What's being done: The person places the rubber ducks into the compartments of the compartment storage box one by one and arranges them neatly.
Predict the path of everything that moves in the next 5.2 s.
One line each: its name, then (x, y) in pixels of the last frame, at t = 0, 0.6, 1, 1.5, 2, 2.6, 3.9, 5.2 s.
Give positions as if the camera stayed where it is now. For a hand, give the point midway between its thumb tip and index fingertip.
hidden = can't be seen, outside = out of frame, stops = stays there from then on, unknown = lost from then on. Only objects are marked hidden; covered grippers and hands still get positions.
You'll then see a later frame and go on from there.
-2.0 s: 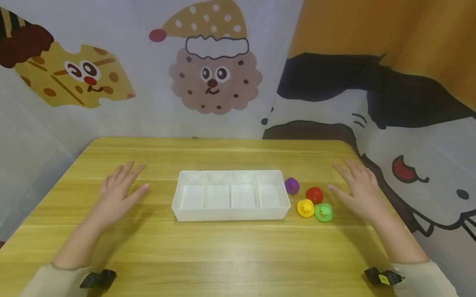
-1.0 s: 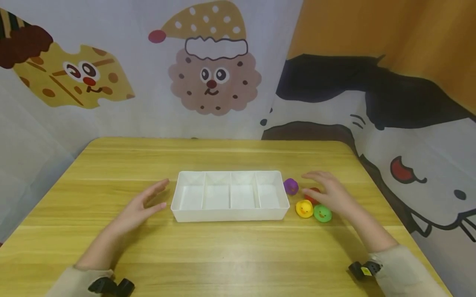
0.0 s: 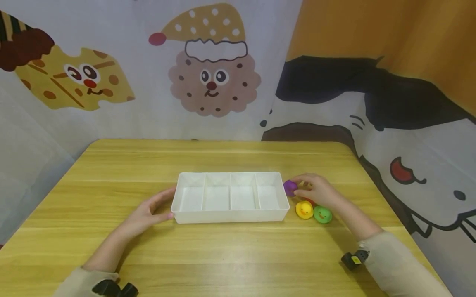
purple rubber duck: (291, 188) (291, 188) (292, 184) (295, 178) (288, 177) (273, 179) (215, 184) (192, 189)
right hand: (294, 188) (294, 187) (296, 183) (297, 178) (291, 177) (277, 179) (216, 184) (191, 188)

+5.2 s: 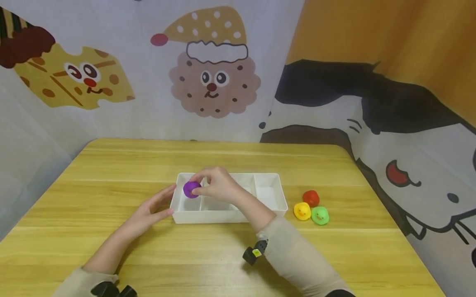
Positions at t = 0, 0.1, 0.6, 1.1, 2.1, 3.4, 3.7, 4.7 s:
purple rubber duck: (192, 189) (191, 190) (191, 193) (190, 196) stops
right hand: (191, 188) (190, 189) (189, 192) (187, 195) (187, 196) (225, 193) (241, 197) (295, 208)

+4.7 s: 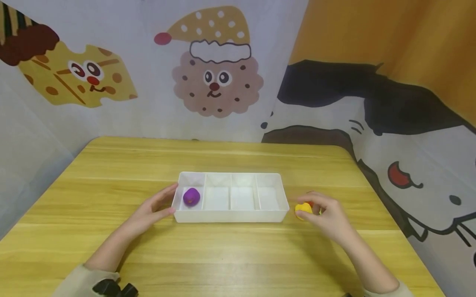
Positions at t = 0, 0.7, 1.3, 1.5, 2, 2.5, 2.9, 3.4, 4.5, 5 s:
green rubber duck: (321, 216) (321, 216) (321, 216) (321, 216) (321, 217) (321, 213) (317, 210) (298, 201) (243, 191) (225, 188)
right hand: (297, 209) (321, 212) (325, 213) (325, 215) (324, 216) (326, 212) (320, 210) (301, 202) (243, 192) (225, 188)

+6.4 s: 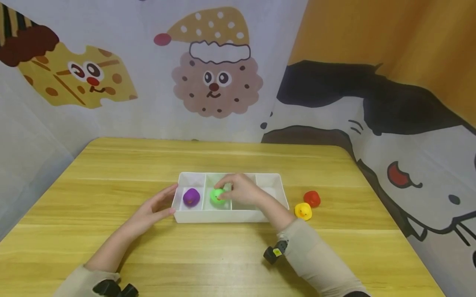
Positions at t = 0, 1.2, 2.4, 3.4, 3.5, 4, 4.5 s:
right hand: (216, 194) (217, 196) (241, 191) (285, 202) (287, 204) (298, 210) (304, 209)

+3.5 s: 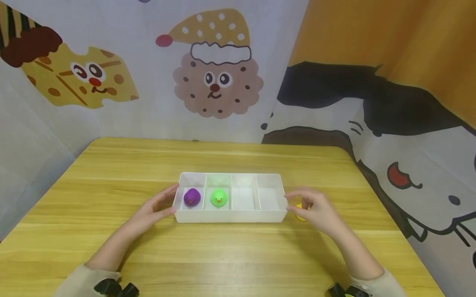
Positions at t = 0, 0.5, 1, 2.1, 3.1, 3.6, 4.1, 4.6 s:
yellow rubber duck: (301, 213) (301, 213) (302, 212) (302, 210) (294, 198) (279, 194) (263, 192) (251, 192)
right hand: (288, 204) (299, 210) (304, 210) (304, 211) (296, 199) (281, 195) (264, 192) (252, 192)

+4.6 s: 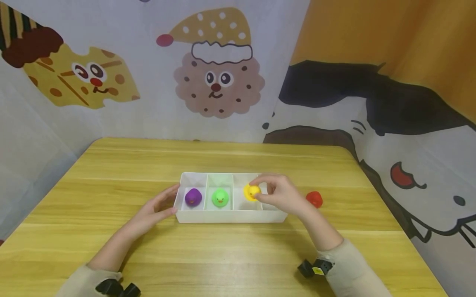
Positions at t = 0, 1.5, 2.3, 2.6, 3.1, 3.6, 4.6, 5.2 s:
right hand: (253, 192) (246, 197) (248, 195) (250, 191) (265, 190) (288, 189) (320, 194) (323, 196)

